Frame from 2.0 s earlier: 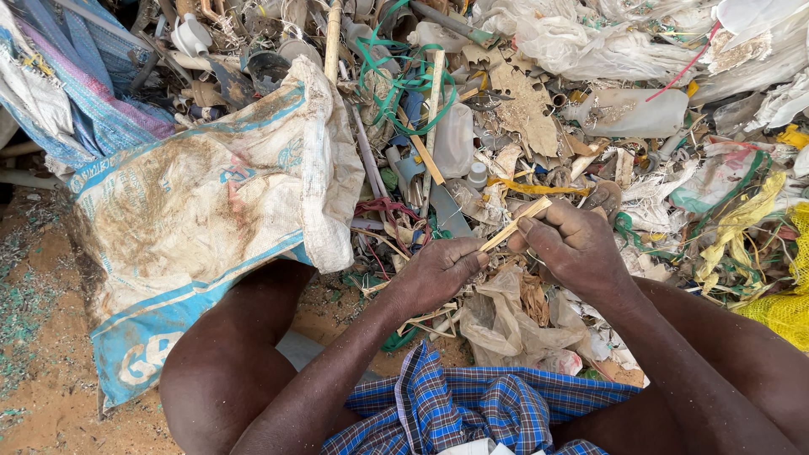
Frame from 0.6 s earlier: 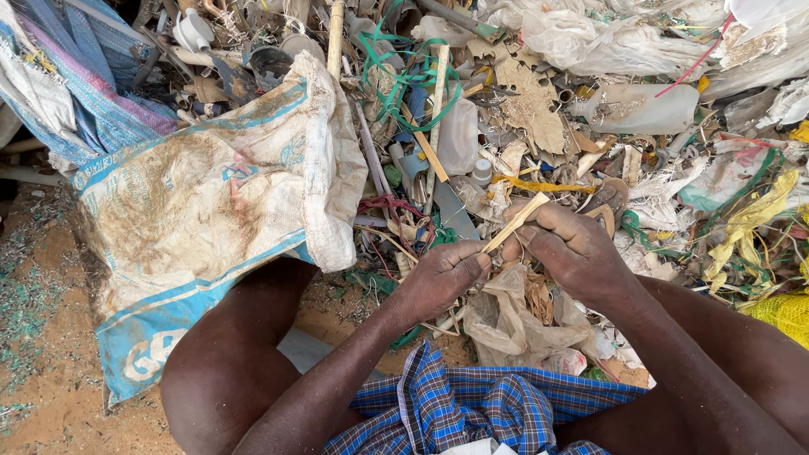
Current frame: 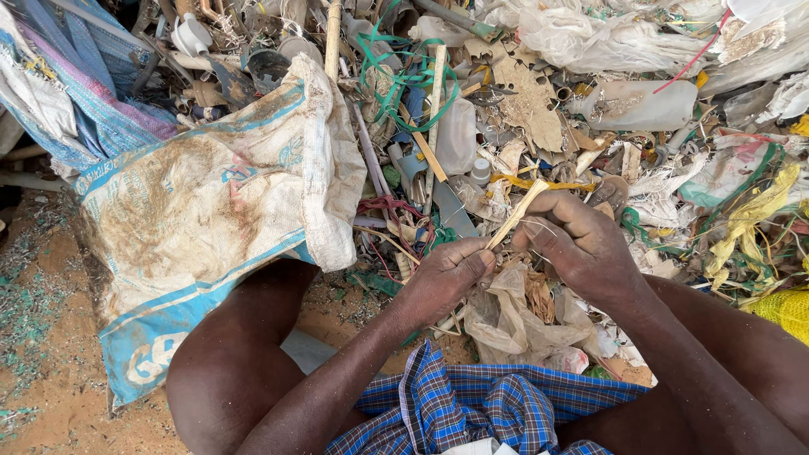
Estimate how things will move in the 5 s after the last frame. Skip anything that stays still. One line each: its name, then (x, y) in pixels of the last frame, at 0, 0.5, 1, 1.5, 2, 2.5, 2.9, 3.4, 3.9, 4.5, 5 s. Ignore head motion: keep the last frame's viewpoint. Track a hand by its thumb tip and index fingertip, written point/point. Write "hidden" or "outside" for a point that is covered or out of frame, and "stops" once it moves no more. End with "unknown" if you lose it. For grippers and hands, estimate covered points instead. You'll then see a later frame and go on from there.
long tan plastic strip: (503, 230) (497, 225) (497, 230) (493, 227) (479, 208) (391, 242) (393, 242) (344, 227) (274, 236) (306, 209) (395, 208)
thin white string: hidden (538, 249) (514, 253) (494, 257) (471, 275) (462, 329) (491, 311) (482, 274) (579, 219) hidden hidden
left hand: (492, 253)/(499, 263) (488, 249)/(497, 243) (489, 248)/(497, 244) (485, 249)/(494, 229) (463, 218)/(472, 242) (353, 153)/(370, 164) (343, 145)/(366, 149) (261, 134)/(283, 121) (12, 175)/(33, 138) (125, 140)/(156, 104) (274, 119)/(305, 94)
right hand: (531, 229)/(520, 219) (537, 215)/(534, 207) (526, 221)/(516, 216) (522, 265)/(514, 270) (496, 281)/(491, 275) (514, 389)/(515, 388) (572, 330)/(563, 338) (560, 292)/(553, 286) (549, 247)/(554, 230) (468, 292)/(464, 238) (424, 277)/(460, 257)

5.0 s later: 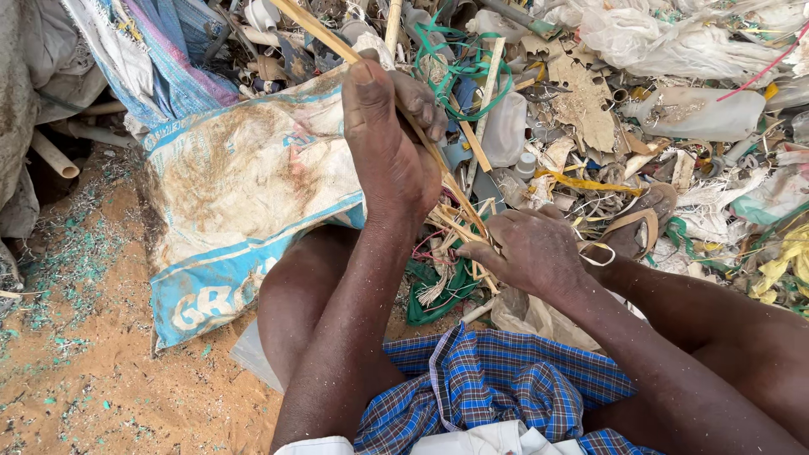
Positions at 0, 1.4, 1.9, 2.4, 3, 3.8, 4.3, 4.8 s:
long tan plastic strip: (449, 181) (499, 144) (463, 162) (471, 167) (457, 162) (429, 148) (420, 140) (523, 122)
thin white string: hidden hidden (512, 185) (507, 195) (535, 201) (713, 219) (710, 242) (666, 217)
left hand: (357, 77)/(383, 59) (518, 139)/(515, 123) (414, 79)/(418, 49) (405, 78)/(407, 43) (399, 69)/(408, 41) (231, 60)/(264, 61) (185, 55)/(226, 65) outside
right hand: (465, 254)/(500, 241) (526, 240)/(526, 230) (538, 203)/(529, 198) (491, 209)/(496, 180) (569, 237)/(550, 229) (729, 205)/(709, 208) (651, 207)/(651, 200) (719, 193)/(723, 176)

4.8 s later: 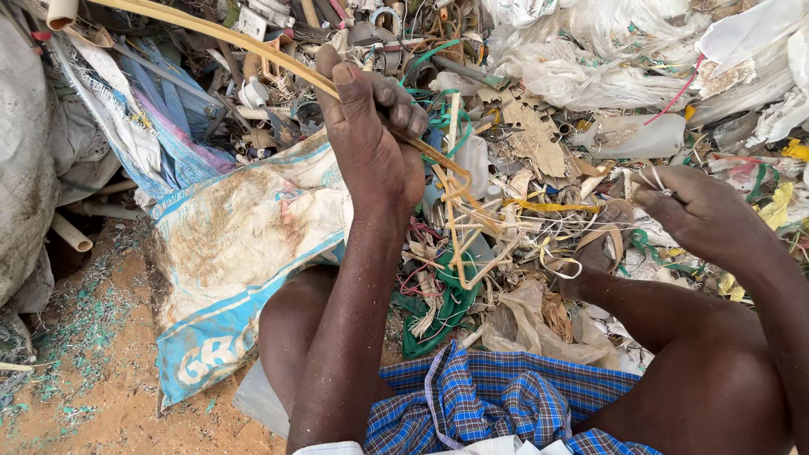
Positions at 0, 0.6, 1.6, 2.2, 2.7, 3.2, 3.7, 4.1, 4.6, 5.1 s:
long tan plastic strip: (442, 162) (498, 147) (512, 171) (491, 187) (487, 185) (492, 193) (487, 187) (492, 196) (493, 202) (454, 184)
thin white string: (582, 225) hidden hidden hidden hidden hidden hidden hidden hidden (465, 222)
left hand: (337, 76)/(342, 48) (407, 43)/outside (403, 32)/(434, 60) (481, 205)/(474, 184) (479, 198)/(482, 187) (481, 201)/(486, 188) (476, 196)/(475, 185) (479, 207)/(484, 195) (479, 209)/(481, 197) (444, 170)/(451, 173)
right hand: (635, 200)/(640, 186) (490, 219)/(503, 167) (472, 209)/(478, 198) (481, 209)/(486, 204) (493, 197)/(494, 195) (487, 207)/(490, 204) (498, 209)/(497, 197) (488, 216)/(482, 201) (491, 230)/(483, 221) (490, 238)/(487, 228)

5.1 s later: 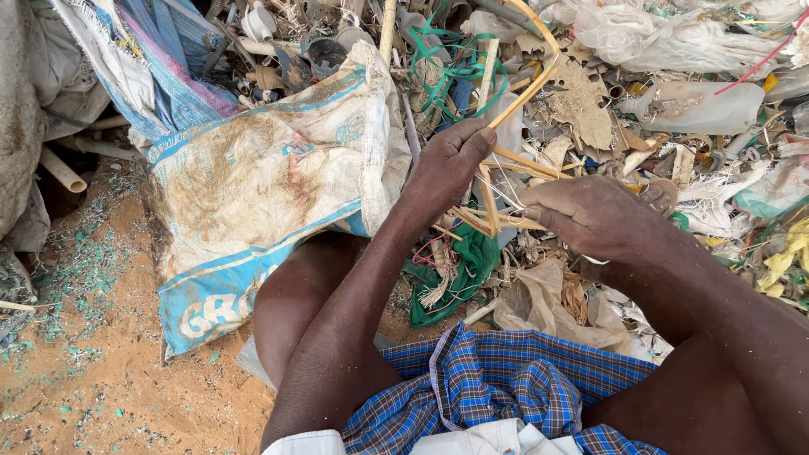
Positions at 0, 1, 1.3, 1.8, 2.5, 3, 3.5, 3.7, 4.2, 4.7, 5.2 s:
long tan plastic strip: (499, 152) (493, 126) (502, 118) (528, 119) (493, 98) (521, 119) (479, 104) (463, 97) (491, 101) (523, 196) (487, 128)
thin white string: (506, 196) (480, 223) (506, 185) (498, 184) (573, 213) (556, 206) (481, 237) (472, 243) (463, 243) (475, 252) hidden
left hand: (491, 135)/(496, 138) (429, 95)/(452, 104) (460, 102)/(484, 112) (487, 111)/(503, 111) (418, 79)/(432, 77) (474, 109)/(485, 102) (429, 85)/(443, 73) (405, 78)/(422, 67) (439, 93)/(460, 84) (404, 80)/(423, 78) (320, 75)/(341, 84)
right hand: (532, 217)/(529, 205) (521, 271)/(512, 256) (556, 230)/(537, 217) (532, 186)/(503, 185) (674, 247)/(639, 248) (601, 221)/(578, 220) (495, 329)/(485, 309) (504, 328)/(492, 303) (588, 214)/(589, 167) (655, 140)/(662, 125) (690, 175)/(691, 157)

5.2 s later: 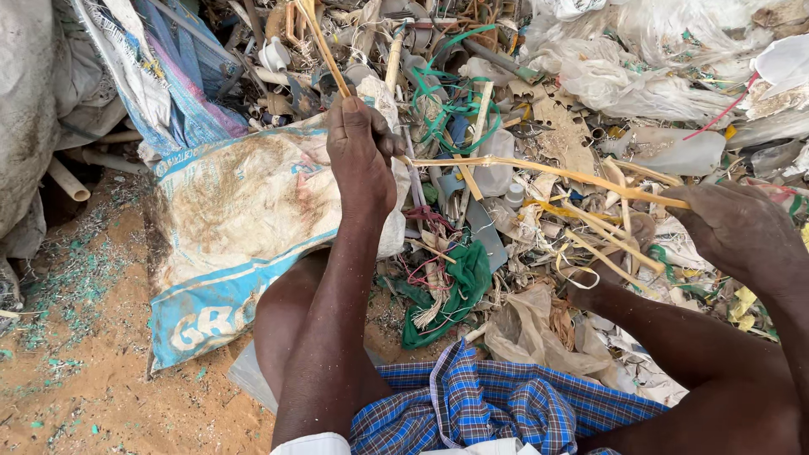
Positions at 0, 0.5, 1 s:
long tan plastic strip: (493, 162) (496, 164) (515, 209)
left hand: (347, 105)/(364, 114) (407, 111)/(418, 104) (483, 154)/(489, 146)
right hand: (671, 216)/(673, 201) (614, 239)/(607, 204) (549, 234)/(547, 203)

